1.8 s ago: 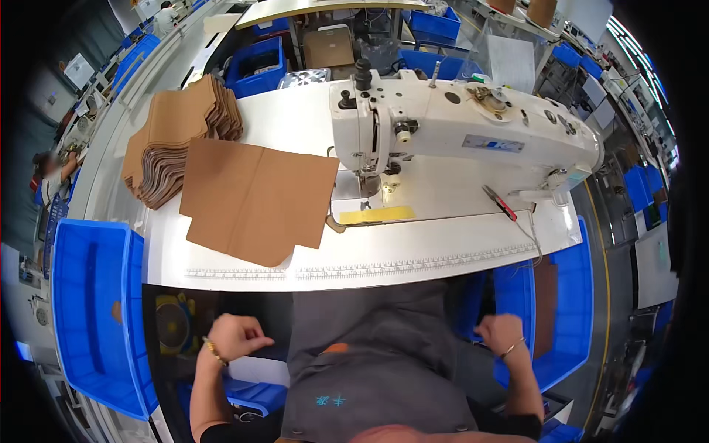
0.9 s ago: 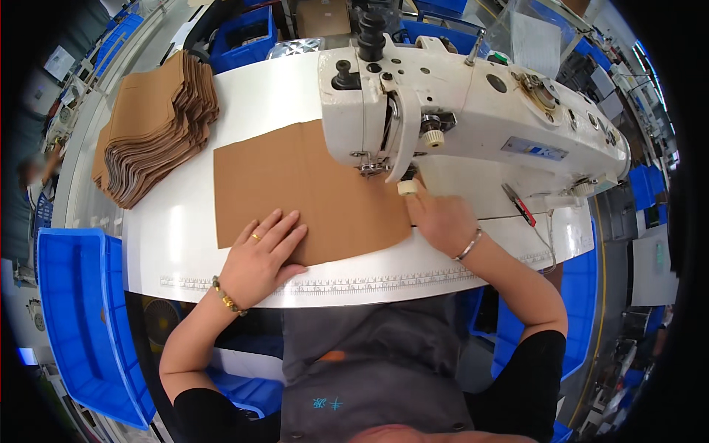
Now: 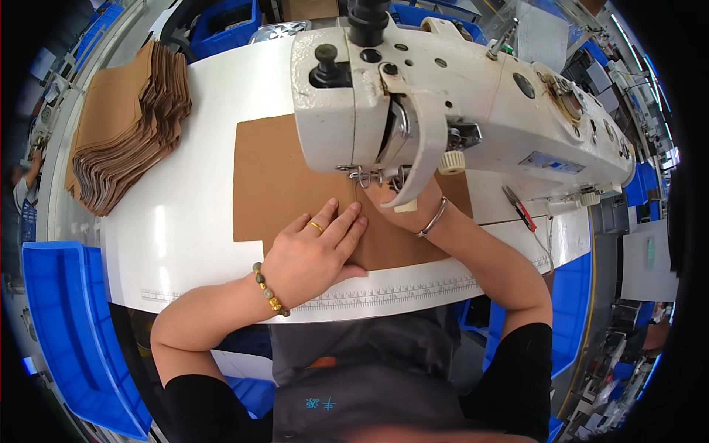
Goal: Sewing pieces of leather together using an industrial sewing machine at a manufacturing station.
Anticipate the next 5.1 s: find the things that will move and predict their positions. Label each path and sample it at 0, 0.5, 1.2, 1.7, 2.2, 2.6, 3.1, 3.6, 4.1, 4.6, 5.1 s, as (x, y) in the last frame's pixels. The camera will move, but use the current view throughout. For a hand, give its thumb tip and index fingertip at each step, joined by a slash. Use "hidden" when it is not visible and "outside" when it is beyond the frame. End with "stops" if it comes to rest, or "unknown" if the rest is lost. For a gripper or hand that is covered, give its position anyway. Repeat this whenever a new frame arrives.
brown leather panel: (350, 197) (342, 192) (345, 193) (347, 190) (347, 189) (348, 185) (348, 180) (345, 176) stops
left hand: (358, 271)/(361, 218) (337, 221)/(337, 192) (344, 225)/(343, 198) (333, 201)/(343, 190) (321, 186)/(316, 187) (345, 225)/(346, 194) (352, 235)/(349, 184) (364, 241)/(354, 180) stops
right hand: (360, 184)/(367, 184) (364, 186)/(373, 189) (375, 190)/(376, 190) (365, 215)/(365, 196) (366, 240)/(366, 187) (366, 238)/(366, 184) (371, 234)/(371, 180) unknown

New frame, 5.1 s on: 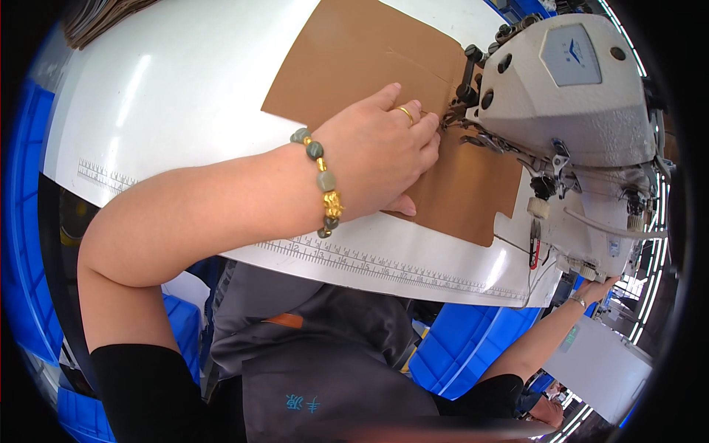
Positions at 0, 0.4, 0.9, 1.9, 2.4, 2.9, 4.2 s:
brown leather panel: (427, 120) (424, 117) (429, 125) (421, 134) (419, 130) stops
left hand: (401, 198)/(429, 132) (398, 199)/(427, 133) (394, 201)/(426, 124) (385, 200)/(410, 115) (386, 195)/(412, 114) stops
right hand: (618, 276)/(613, 264) (613, 277)/(612, 262) (609, 303)/(610, 294) (434, 170)/(439, 161) (411, 185)/(410, 165) (413, 182)/(412, 163) (417, 182)/(422, 159)

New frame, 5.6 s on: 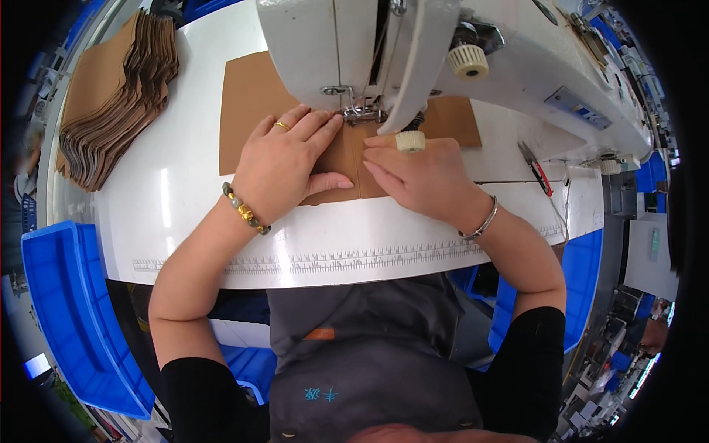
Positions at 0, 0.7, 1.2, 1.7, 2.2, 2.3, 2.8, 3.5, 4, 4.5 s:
brown leather panel: (351, 131) (331, 206) (345, 249) (351, 261) (638, 309) (624, 311) (585, 303) (561, 279) stops
left hand: (347, 182)/(336, 116) (321, 291)/(314, 223) (334, 334)/(330, 277) (326, 321)/(318, 288) (258, 250)/(252, 221) (262, 248)/(255, 221) (252, 244)/(248, 218) (256, 252)/(253, 229) (127, 108)/(122, 103) (112, 82)/(109, 89)
right hand: (377, 170)/(377, 163) (385, 143)/(394, 143) (359, 183)/(375, 152) (422, 264)/(442, 252) (629, 319)/(634, 317) (615, 313)/(617, 312) (575, 314)/(577, 320) (562, 253)/(565, 253) (415, 243)/(430, 245) (410, 242)/(424, 244)

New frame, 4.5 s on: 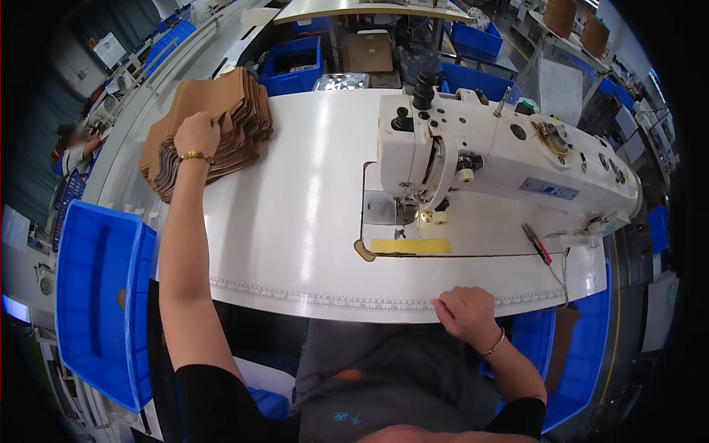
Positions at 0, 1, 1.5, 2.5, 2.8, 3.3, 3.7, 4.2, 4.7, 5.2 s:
brown leather panel: (199, 105) (313, 225) (390, 221) (400, 216) (395, 214) (393, 212) (392, 210) (393, 211) (385, 207) (387, 206)
left hand: (214, 121)/(209, 125) (326, 284)/(339, 262) (365, 274)/(389, 252) (389, 247)/(394, 223) (385, 224)/(391, 219) (382, 236)/(399, 218) (372, 222)/(381, 204) (391, 254)/(394, 218) (397, 261)/(399, 215) (401, 262)/(402, 217)
right hand: (435, 302)/(445, 303) (399, 258)/(390, 242) (479, 264)/(472, 245) (410, 227)/(410, 225) (412, 237)/(412, 226) (411, 261)/(414, 220) (417, 253)/(419, 219) (421, 249)/(421, 219) (438, 237)/(424, 215) (447, 234)/(444, 220)

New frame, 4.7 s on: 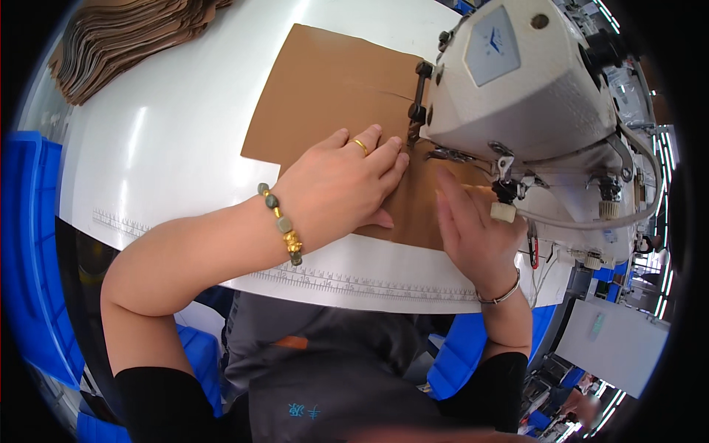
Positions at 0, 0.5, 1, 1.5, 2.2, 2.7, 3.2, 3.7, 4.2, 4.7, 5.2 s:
right hand: (442, 201)/(439, 168) (453, 199)/(458, 182) (633, 276)/(627, 271) (633, 259)/(631, 254) (495, 177)/(496, 190) (500, 175)/(497, 185) (580, 231)/(579, 226) (636, 247)/(629, 244) (633, 257)/(628, 249) (630, 260)/(626, 251) (626, 260)/(622, 250)

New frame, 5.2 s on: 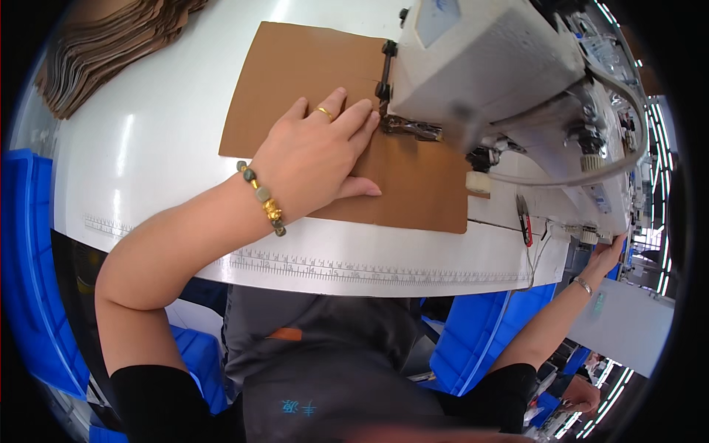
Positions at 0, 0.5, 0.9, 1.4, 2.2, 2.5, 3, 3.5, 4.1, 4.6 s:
brown leather panel: (371, 127) (371, 134) (371, 130) (372, 127) (372, 127) (373, 123) (372, 129) (374, 125) (364, 132) (331, 230)
left hand: (369, 183)/(367, 114) (363, 186)/(357, 115) (360, 182)/(357, 115) (365, 178)/(362, 112) (369, 176)/(363, 108) (370, 169)/(368, 104) (371, 174)/(366, 107) (372, 171)/(363, 105) (353, 185)/(350, 111) (307, 311)/(313, 239)
right hand: (622, 232)/(618, 223) (435, 210)/(434, 196) (387, 201)/(376, 173) (393, 199)/(379, 172) (394, 194)/(382, 168) (396, 193)/(382, 167) (397, 196)/(382, 168) (399, 192)/(385, 166) (461, 161)/(440, 149) (408, 168)/(410, 169)

